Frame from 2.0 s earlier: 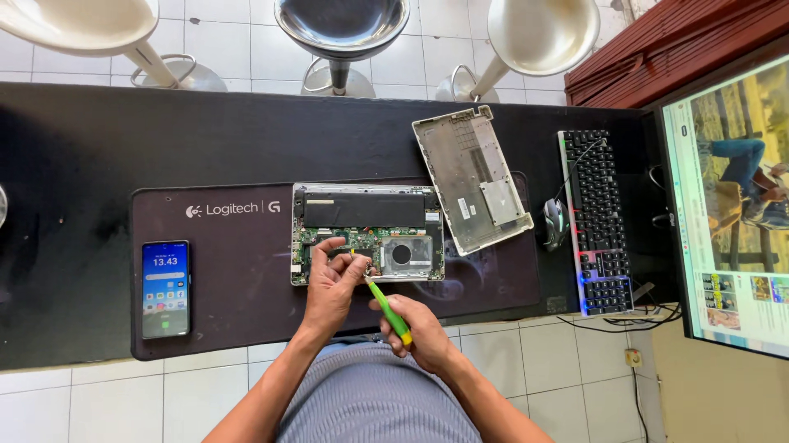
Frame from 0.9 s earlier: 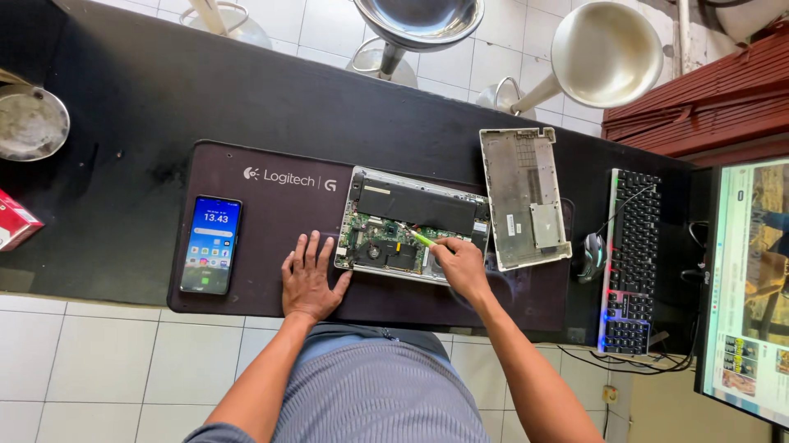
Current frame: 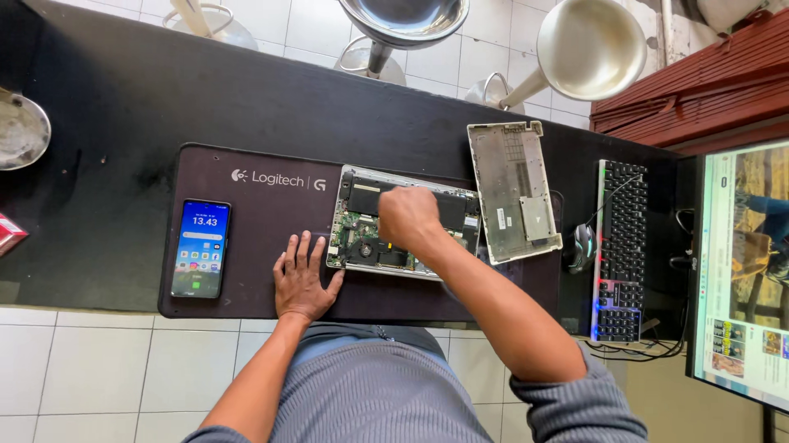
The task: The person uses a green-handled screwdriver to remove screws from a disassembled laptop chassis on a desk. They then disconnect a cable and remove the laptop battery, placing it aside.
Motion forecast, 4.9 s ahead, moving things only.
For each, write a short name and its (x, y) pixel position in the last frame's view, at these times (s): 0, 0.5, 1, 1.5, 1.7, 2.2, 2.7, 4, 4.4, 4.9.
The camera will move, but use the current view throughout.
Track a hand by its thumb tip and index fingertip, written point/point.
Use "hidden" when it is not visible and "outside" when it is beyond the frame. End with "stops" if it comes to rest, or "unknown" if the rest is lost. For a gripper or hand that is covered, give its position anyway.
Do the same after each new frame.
right hand: (386, 221)/(395, 220) (391, 221)/(395, 211) (395, 215)/(403, 214) (393, 212)/(396, 202) (377, 214)/(401, 199) (384, 212)/(408, 214) (394, 213)/(391, 216) (403, 218)/(406, 209) (431, 230)/(436, 221) (417, 229)/(423, 222)

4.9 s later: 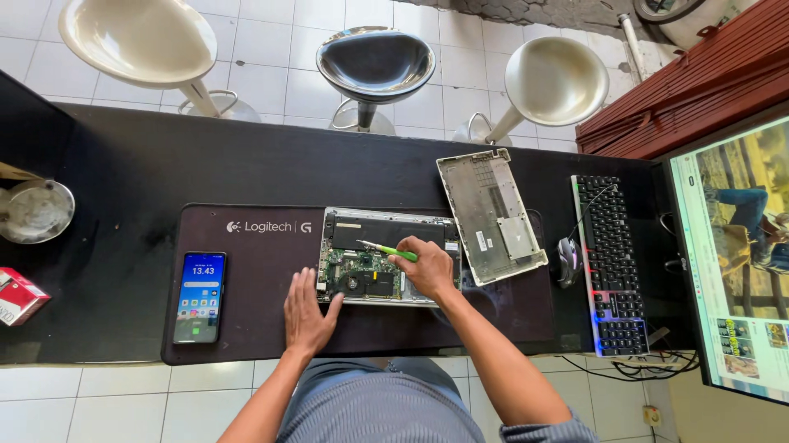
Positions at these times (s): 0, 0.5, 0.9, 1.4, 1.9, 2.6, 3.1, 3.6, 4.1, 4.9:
green-handled screwdriver: (391, 251) (391, 251) (386, 253) (399, 253) (388, 256) (396, 251) (398, 262) (393, 291) (433, 262) (465, 232)
left hand: (341, 298)/(313, 272) (329, 322)/(308, 287) (331, 317)/(310, 289) (334, 317)/(311, 291) (333, 316)/(311, 291) (333, 316)/(311, 291) (331, 310)/(312, 293) (370, 265)/(374, 263) (362, 262)/(362, 254) (340, 302)/(315, 266)
right hand: (393, 258)/(400, 251) (404, 262)/(400, 255) (399, 262)/(395, 254) (410, 266)/(406, 254) (399, 265)/(396, 254) (406, 264)/(407, 255) (412, 269)/(402, 269) (405, 291)/(395, 292) (440, 273)/(439, 265) (471, 235)/(473, 237)

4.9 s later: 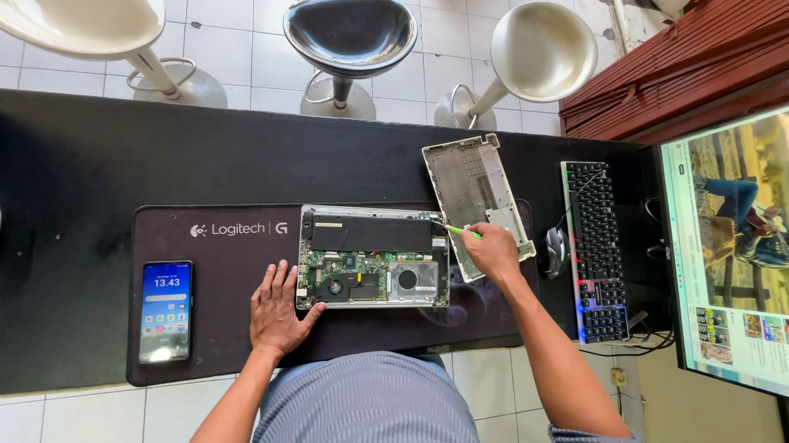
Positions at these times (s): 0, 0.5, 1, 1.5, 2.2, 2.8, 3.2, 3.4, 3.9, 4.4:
right hand: (462, 234)/(464, 234) (461, 228)/(465, 231) (442, 204)/(463, 208) (442, 214)/(454, 217) (442, 221)/(452, 217) (451, 210)/(454, 214) (463, 211)/(459, 209) (440, 227)/(451, 190) (429, 213)/(466, 208) (438, 210)/(459, 216)

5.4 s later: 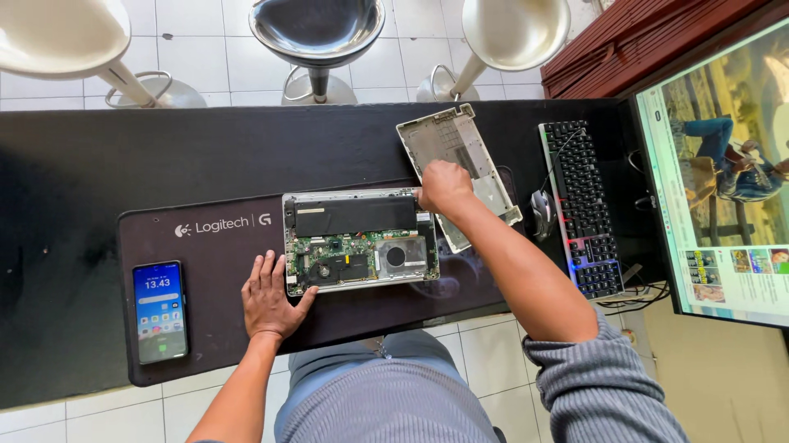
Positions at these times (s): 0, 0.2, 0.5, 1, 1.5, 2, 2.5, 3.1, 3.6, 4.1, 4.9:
green-handled screwdriver: hidden hidden hidden hidden (436, 201) (416, 228) (413, 229) (382, 219) (358, 199) (352, 195) hidden
left hand: (315, 290)/(282, 258) (315, 291)/(283, 260) (313, 289)/(280, 256) (313, 288)/(279, 255) (305, 278)/(277, 253) (369, 225)/(368, 215) (324, 216)/(329, 209) (320, 259)/(310, 236) (327, 271)/(289, 232) stops
right hand: (420, 193)/(438, 181) (430, 190)/(440, 189) (419, 184)/(438, 191) (428, 187)/(444, 198) (439, 209)/(452, 202) (420, 239)/(430, 235) (422, 234)/(423, 242) (386, 226)/(390, 229) (360, 204)/(364, 202) (354, 197)/(356, 195) (317, 204)/(322, 199)

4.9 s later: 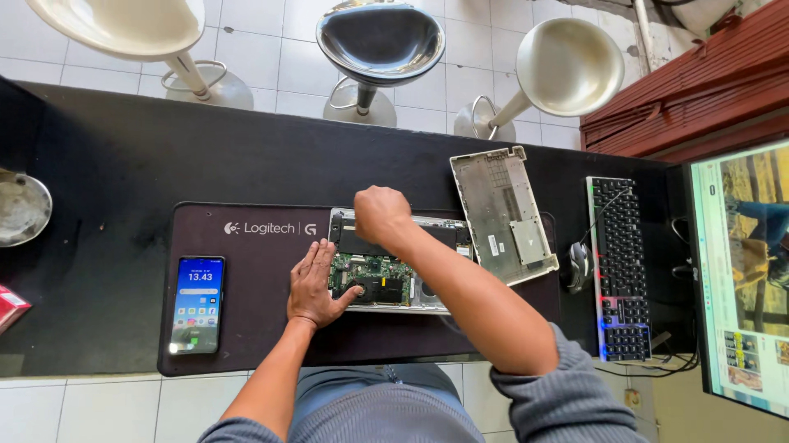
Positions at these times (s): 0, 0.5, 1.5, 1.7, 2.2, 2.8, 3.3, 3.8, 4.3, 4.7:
right hand: (365, 224)/(371, 220) (369, 216)/(371, 214) (373, 208)/(374, 206) (369, 216)/(373, 218) (369, 207)/(368, 205) (359, 231)/(370, 203) (361, 220)/(378, 218) (372, 221)/(379, 218) stops

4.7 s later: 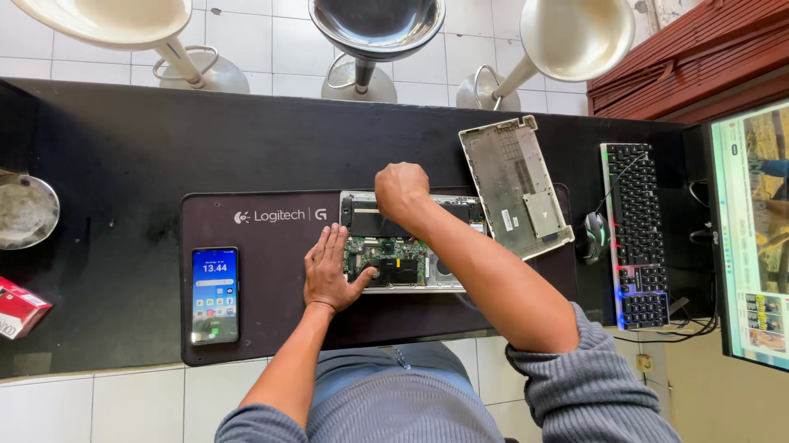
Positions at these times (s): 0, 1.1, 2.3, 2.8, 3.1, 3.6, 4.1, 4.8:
green-handled screwdriver: hidden hidden (430, 254) (427, 256) (428, 258) (420, 249) (385, 208) hidden
left hand: (374, 269)/(345, 229) (376, 269)/(347, 229) (392, 240)/(395, 232) (402, 241)/(404, 238) (410, 242)/(412, 236) (386, 235)/(392, 219) (372, 295)/(336, 248) unknown
right hand: (389, 200)/(396, 197) (401, 200)/(401, 194) (438, 258)/(437, 264) (433, 259)/(432, 267) (431, 258)/(429, 265) (429, 256)/(424, 255) (391, 217)/(392, 210) (365, 207)/(371, 203)

